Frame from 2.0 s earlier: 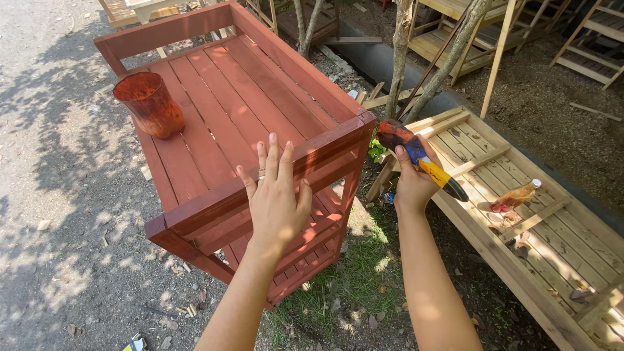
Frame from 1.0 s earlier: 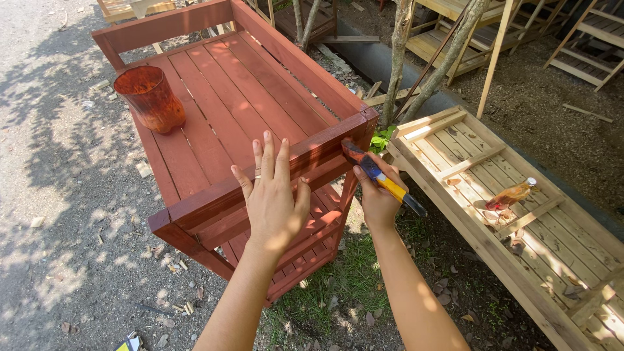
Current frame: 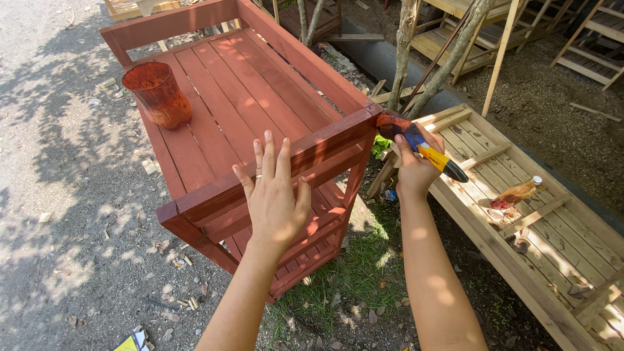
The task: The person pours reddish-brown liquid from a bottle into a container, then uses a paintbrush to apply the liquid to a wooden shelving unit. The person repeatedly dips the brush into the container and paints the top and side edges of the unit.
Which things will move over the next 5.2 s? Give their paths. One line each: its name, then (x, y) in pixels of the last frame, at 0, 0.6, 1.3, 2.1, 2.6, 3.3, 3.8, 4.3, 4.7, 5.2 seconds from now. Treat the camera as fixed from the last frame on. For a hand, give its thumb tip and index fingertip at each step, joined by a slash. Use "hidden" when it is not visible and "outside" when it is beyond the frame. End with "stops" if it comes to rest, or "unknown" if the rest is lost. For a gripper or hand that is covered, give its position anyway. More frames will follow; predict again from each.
paintbrush with yellow and blue handle: (419, 144) (395, 166) (387, 166) (411, 146) (378, 166) (288, 220) (274, 217) (364, 167) (302, 208) (256, 247)
left hand: (301, 182)/(281, 140) (301, 185)/(282, 143) (301, 184)/(281, 142) (291, 180)/(276, 138) (279, 185)/(262, 142) (230, 206)/(213, 160) (193, 225)/(169, 182) (194, 222)/(172, 180) (182, 233)/(161, 188) (175, 228)/(156, 184)
right hand: (399, 136)/(414, 125) (377, 163)/(389, 152) (367, 165)/(378, 151) (390, 142)/(404, 130) (358, 157)/(373, 144) (266, 217)/(277, 197) (246, 223)/(252, 200) (342, 161)/(358, 147) (284, 196)/(297, 182) (230, 243)/(236, 224)

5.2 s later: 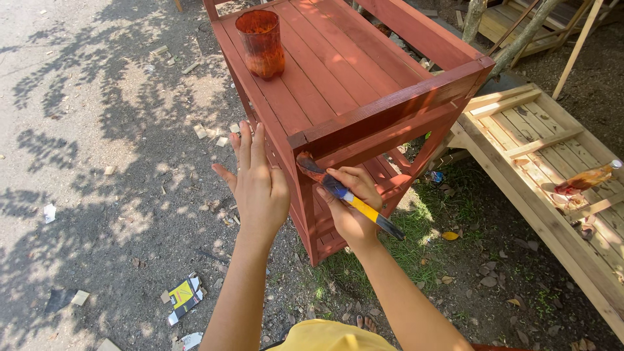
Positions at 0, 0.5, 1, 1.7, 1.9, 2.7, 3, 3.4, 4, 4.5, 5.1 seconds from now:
paintbrush with yellow and blue handle: (345, 195) (365, 177) (371, 177) (357, 179) (395, 163) (408, 166) (375, 160) (430, 135) (486, 113) (497, 128) (410, 157)
left hand: (271, 171)/(257, 127) (272, 168)/(257, 124) (279, 173)/(267, 129) (287, 169)/(276, 124) (287, 168)/(275, 123) (299, 168)/(290, 121) (293, 165)/(283, 119) (319, 159)/(310, 114) (367, 145)/(365, 102) (378, 144)/(376, 101) (360, 150)/(359, 104)
right hand: (320, 190)/(330, 171) (337, 177)/(349, 157) (347, 174)/(357, 156) (337, 178)/(342, 162) (373, 158)/(385, 143) (385, 159)/(399, 146) (349, 160)/(359, 141) (407, 130)/(421, 116) (461, 106)/(478, 94) (480, 114)/(501, 105) (393, 146)/(409, 136)

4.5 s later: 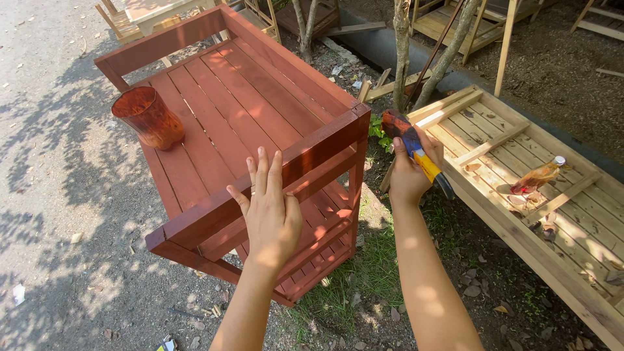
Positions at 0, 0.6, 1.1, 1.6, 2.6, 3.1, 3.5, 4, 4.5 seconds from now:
paintbrush with yellow and blue handle: (415, 152) (335, 196) (288, 250) (271, 217) (420, 126) (394, 158) (346, 186) (268, 248) (265, 283)
left hand: (286, 197)/(275, 154) (264, 209)/(254, 163) (218, 217)/(208, 172) (184, 233)/(167, 189) (270, 205)/(259, 163) (275, 216)/(265, 171) (243, 226)/(235, 182) (192, 255)/(182, 210) (166, 282)/(150, 236)
right hand: (396, 140)/(413, 129) (317, 187)/(329, 175) (264, 258)/(266, 238) (243, 226)/(247, 205) (397, 121)/(413, 107) (376, 147)/(390, 138) (327, 177)/(341, 166) (248, 240)/(260, 227) (244, 283)/(246, 267)

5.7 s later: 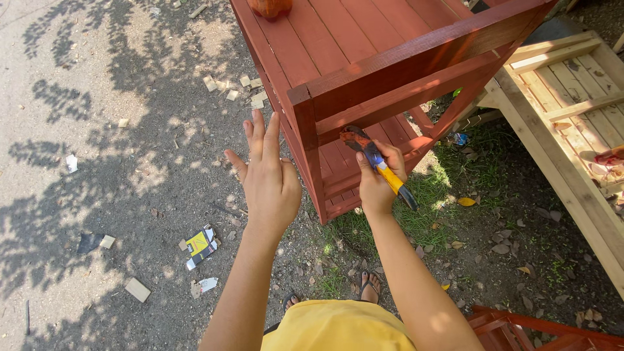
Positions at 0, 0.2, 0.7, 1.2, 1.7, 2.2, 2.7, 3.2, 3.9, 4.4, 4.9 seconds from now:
paintbrush with yellow and blue handle: (378, 163) (339, 179) (397, 152) (331, 184) (358, 162) (414, 141) (404, 144) (452, 128) (390, 149) (478, 108) (494, 116)
left hand: (281, 161)/(275, 115) (283, 157)/(275, 110) (291, 152)/(285, 105) (279, 152)/(266, 104) (278, 153)/(264, 105) (309, 153)/(300, 101) (333, 157)/(334, 107) (335, 159)/(337, 110) (337, 171)/(343, 121) (383, 163)/(395, 121) (404, 156)/(413, 115)
right hand: (359, 155)/(372, 145) (321, 171)/(331, 158) (376, 139)/(391, 128) (310, 178)/(319, 165) (333, 158)/(344, 142) (391, 132)/(406, 118) (380, 138)/(393, 123) (435, 112)/(455, 105) (367, 146)/(378, 132) (457, 101)/(475, 89) (475, 102)/(497, 93)

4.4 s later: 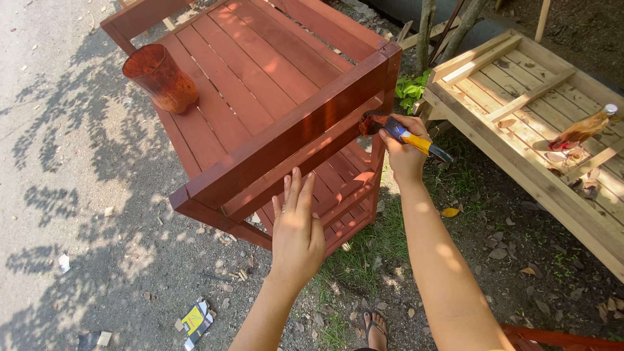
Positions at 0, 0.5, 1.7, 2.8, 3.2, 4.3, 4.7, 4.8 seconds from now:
paintbrush with yellow and blue handle: (402, 135) (419, 138) (399, 153) (391, 151) (381, 156) (361, 171) (329, 203) (341, 194)
left hand: (310, 216)/(309, 175) (331, 203)/(329, 163) (335, 196)/(331, 159) (314, 207)/(308, 167) (316, 208)/(311, 169) (290, 217)/(283, 177) stops
right hand: (381, 132)/(392, 118) (398, 130)/(413, 118) (381, 142)/(391, 130) (372, 145)/(383, 134) (363, 148)/(376, 137) (342, 162)/(354, 148) (308, 203)/(315, 185) (322, 195)/(325, 178)

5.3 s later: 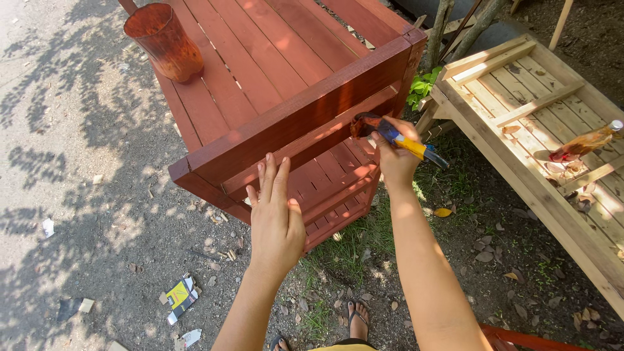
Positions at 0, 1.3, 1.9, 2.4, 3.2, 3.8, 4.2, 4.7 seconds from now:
paintbrush with yellow and blue handle: (396, 137) (306, 198) (278, 216) (315, 198) (301, 203) (236, 217) (229, 172) (213, 92)
left hand: (290, 201)/(284, 161) (246, 228)/(240, 184) (206, 238)/(199, 193) (223, 233)/(219, 190) (203, 217)/(192, 175) (162, 219)/(148, 178) (141, 192)/(132, 154) (147, 109)/(140, 72)
right hand: (373, 132)/(384, 119) (287, 191)/(297, 176) (260, 211)/(267, 196) (292, 199)/(297, 183) (284, 191)/(297, 182) (215, 214)/(226, 194) (206, 161)/(230, 145) (213, 73)/(218, 72)

